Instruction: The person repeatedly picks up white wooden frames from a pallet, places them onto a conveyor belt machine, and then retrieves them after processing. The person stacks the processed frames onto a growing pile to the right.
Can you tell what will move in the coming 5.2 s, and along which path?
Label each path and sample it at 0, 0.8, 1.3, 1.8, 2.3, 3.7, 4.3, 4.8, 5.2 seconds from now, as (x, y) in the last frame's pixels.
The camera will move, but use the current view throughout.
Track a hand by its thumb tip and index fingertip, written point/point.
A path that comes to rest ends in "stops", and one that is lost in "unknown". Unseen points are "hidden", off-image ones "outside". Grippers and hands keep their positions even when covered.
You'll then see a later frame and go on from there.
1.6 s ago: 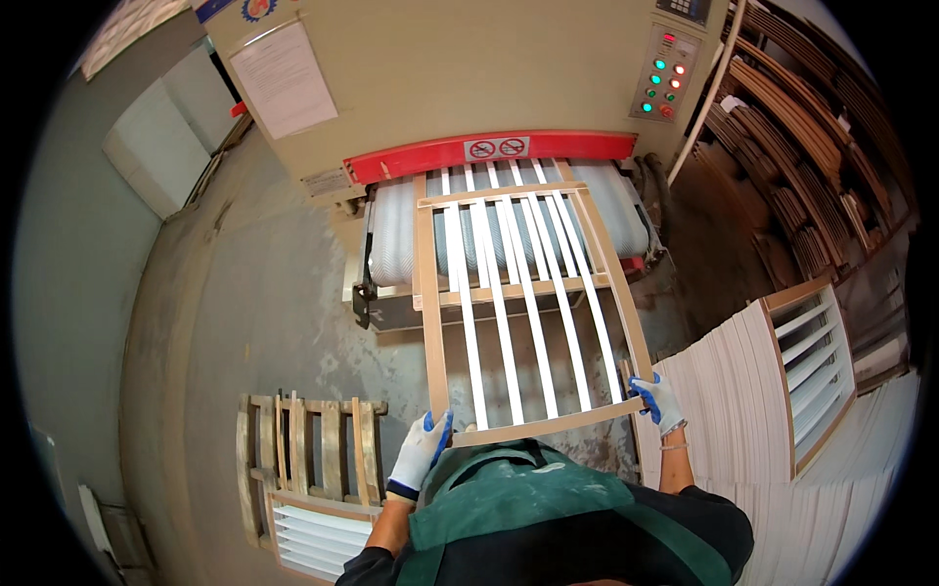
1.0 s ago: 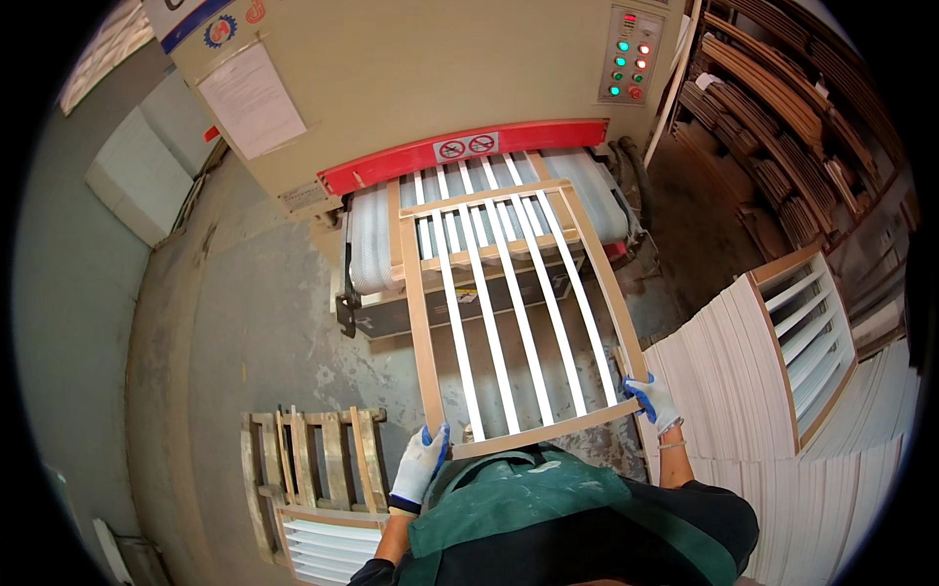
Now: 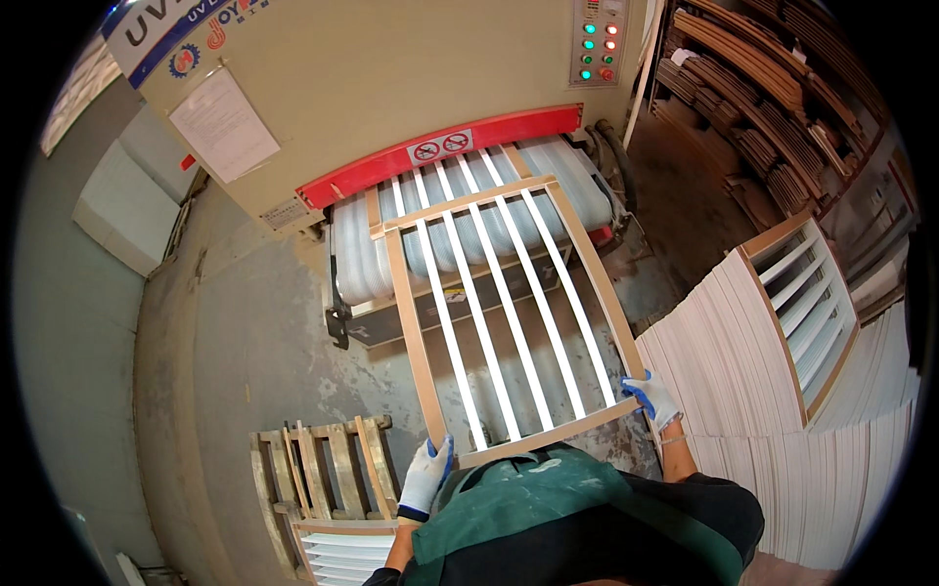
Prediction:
wooden frame with white slats: (503, 312) (501, 282) (489, 259) (483, 241) (468, 185) (468, 185) (468, 185) (468, 185) hidden
wooden frame with white slats: (349, 557) (349, 557) (349, 557) (349, 557) (349, 557) (352, 545) (400, 374) (486, 304) (481, 275)
wooden frame with white slats: hidden hidden hidden hidden hidden (305, 564) (353, 426) (486, 315) (475, 285)
left hand: (443, 454)/(443, 438) (440, 413)/(438, 407) (426, 418)/(434, 420) (436, 517)/(432, 508) (441, 584)/(441, 583) outside (371, 502)/(371, 505) (414, 412)/(416, 422) (409, 398)/(423, 423)
right hand: (626, 377)/(627, 377) (631, 318)/(620, 328) (619, 289)/(612, 298) (626, 260)/(613, 266) (481, 460)/(489, 462) (394, 526)/(395, 508) (540, 429)/(544, 416) (596, 362)/(597, 360) (593, 327)/(592, 325)

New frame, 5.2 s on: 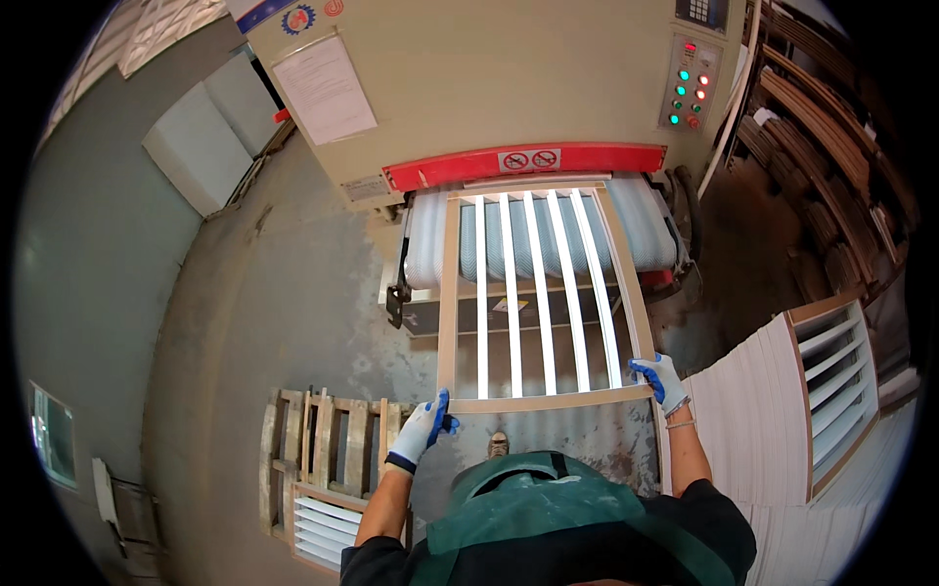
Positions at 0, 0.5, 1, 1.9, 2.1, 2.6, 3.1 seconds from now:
wooden frame with white slats: (541, 290) (522, 273) (532, 272) (555, 312) (560, 318) (563, 327) (561, 332)
wooden frame with white slats: (541, 294) (512, 275) (530, 238) stops
left hand: (446, 390)/(452, 418) (448, 367)/(460, 390) (446, 362)/(461, 362) (467, 417)/(465, 425) (471, 426)/(466, 433) (475, 445)/(471, 439) (475, 449)/(471, 446)
right hand: (634, 362)/(634, 360) (638, 335)/(636, 333) (640, 338)/(637, 338) (658, 387)/(655, 387) (660, 398)/(657, 396) (660, 412)/(659, 410) (659, 415)/(657, 412)

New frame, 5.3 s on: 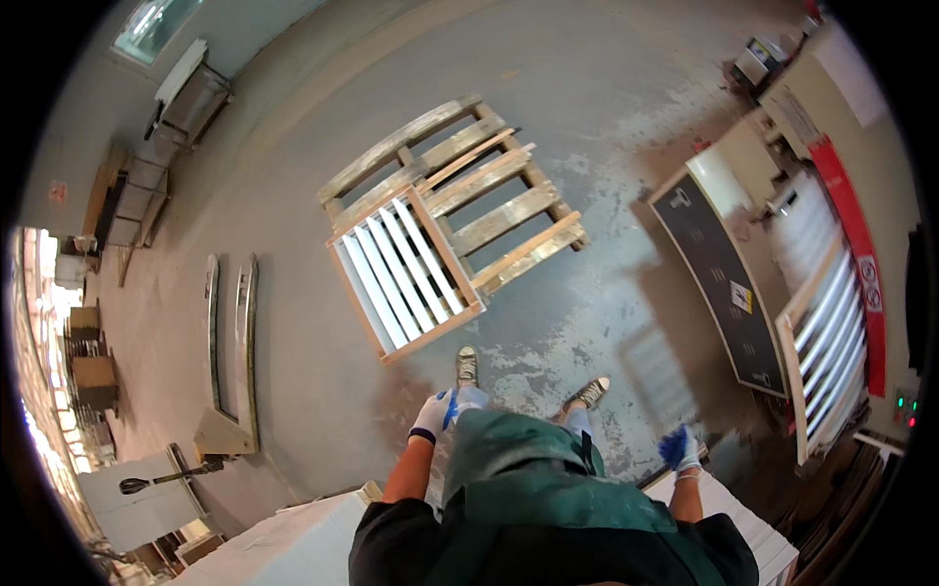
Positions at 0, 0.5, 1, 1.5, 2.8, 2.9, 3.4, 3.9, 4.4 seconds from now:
wooden frame with white slats: (403, 274) (392, 264) (394, 264) (433, 289) (835, 385) (841, 382) (855, 359) (856, 359) (850, 374)
wooden frame with white slats: hidden (395, 268) (398, 269) (433, 294) (829, 383) (833, 378) (842, 355) (852, 347) (852, 347)
left hand: (453, 400)/(456, 396) (387, 352)/(383, 359) (392, 350)/(395, 356) (400, 389)/(398, 397) (742, 347)/(728, 345) (744, 345)/(727, 346) (759, 322)/(735, 335) (765, 326)/(758, 327) (767, 331)/(749, 341)
right hand: (685, 423)/(673, 430) (486, 309)/(502, 307) (479, 297)/(492, 293) (507, 341)/(524, 332) (765, 472)/(765, 469) (770, 469)/(770, 465) (786, 464)/(782, 461) (785, 463)/(780, 462) (772, 474)/(768, 470)

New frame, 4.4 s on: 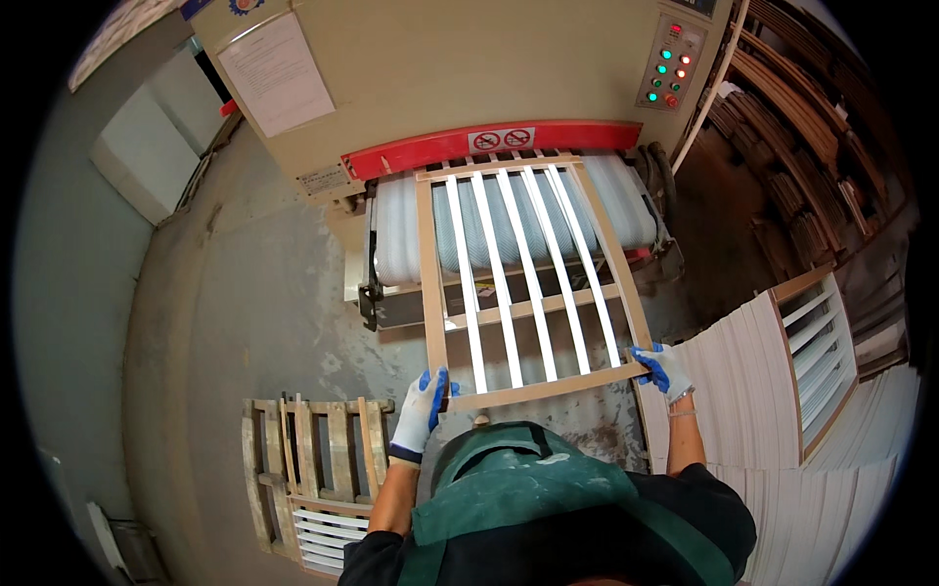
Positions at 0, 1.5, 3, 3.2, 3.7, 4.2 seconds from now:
wooden frame with white slats: (525, 275) (549, 323) (537, 276) (537, 268) (532, 245) (511, 168)
left hand: (443, 369)/(452, 382) (481, 447)/(474, 445) (467, 425)/(467, 422) (477, 433)/(473, 427) (464, 474)/(462, 463) (419, 558)/(429, 561)
right hand: (638, 350)/(634, 349) (650, 411)/(651, 410) (648, 324)/(644, 341) (645, 312)/(637, 321) (653, 283)/(641, 295) (549, 396)/(551, 409)

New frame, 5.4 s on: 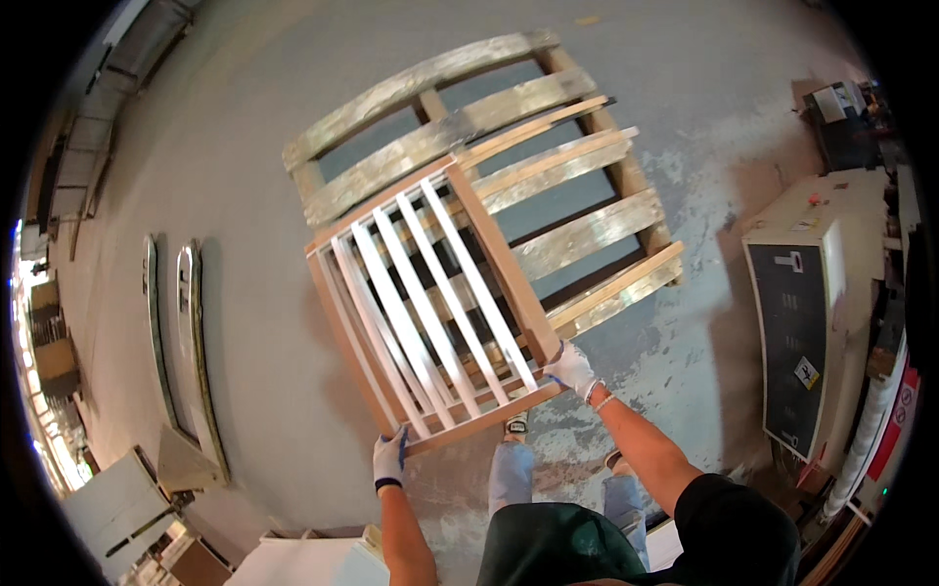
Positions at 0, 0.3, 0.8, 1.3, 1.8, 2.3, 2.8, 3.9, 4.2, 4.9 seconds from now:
wooden frame with white slats: (425, 305) (528, 349) hidden hidden hidden hidden hidden (846, 522) stops
wooden frame with white slats: (425, 309) (544, 366) hidden hidden hidden hidden hidden hidden hidden hidden
left hand: (405, 429)/(401, 433) (402, 460)/(404, 468) (688, 544)/(669, 541) (829, 497)/(822, 485) (838, 477)/(835, 462) (853, 453)/(861, 441) (855, 460)/(840, 464) (801, 525)/(795, 509) (795, 530)/(789, 511) (800, 533)/(794, 516)
right hand: (542, 368)/(556, 348) (599, 390)/(613, 374) (782, 544)/(790, 527) (778, 557)/(779, 552) (799, 535)/(798, 533) (804, 532)/(807, 522) (809, 530)/(806, 525) (761, 565)/(758, 560) stops

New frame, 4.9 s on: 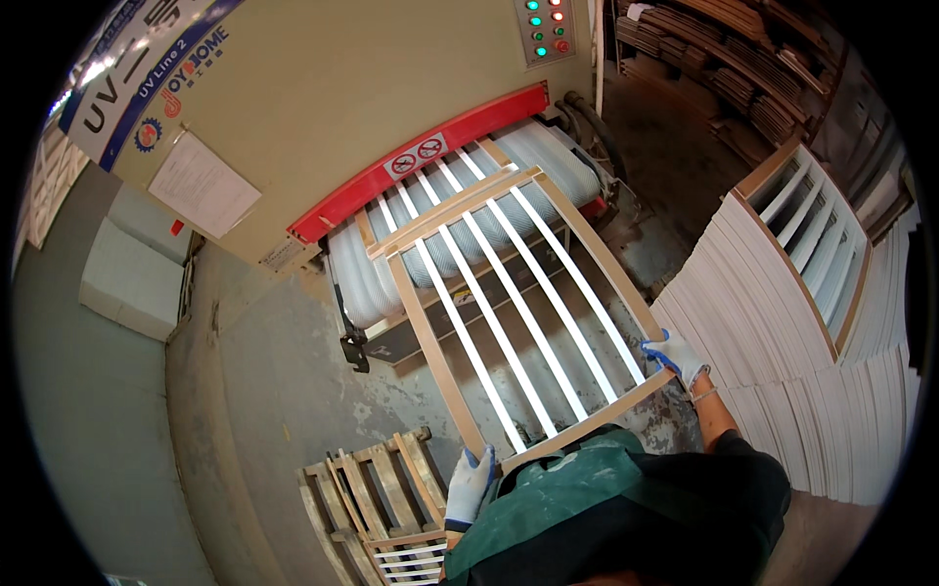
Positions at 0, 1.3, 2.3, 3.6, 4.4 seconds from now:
wooden frame with white slats: (521, 315) (489, 254) (449, 224) stops
wooden frame with white slats: (411, 561) (411, 561) (411, 561) (416, 574) (428, 423)
left hand: (490, 448)/(482, 449) (473, 450)/(469, 443) outside outside (409, 552)/(410, 555)
right hand: (646, 344)/(647, 341) (611, 271)/(608, 239) (485, 472)/(476, 456) (438, 543)/(437, 529) (576, 467)/(587, 444)

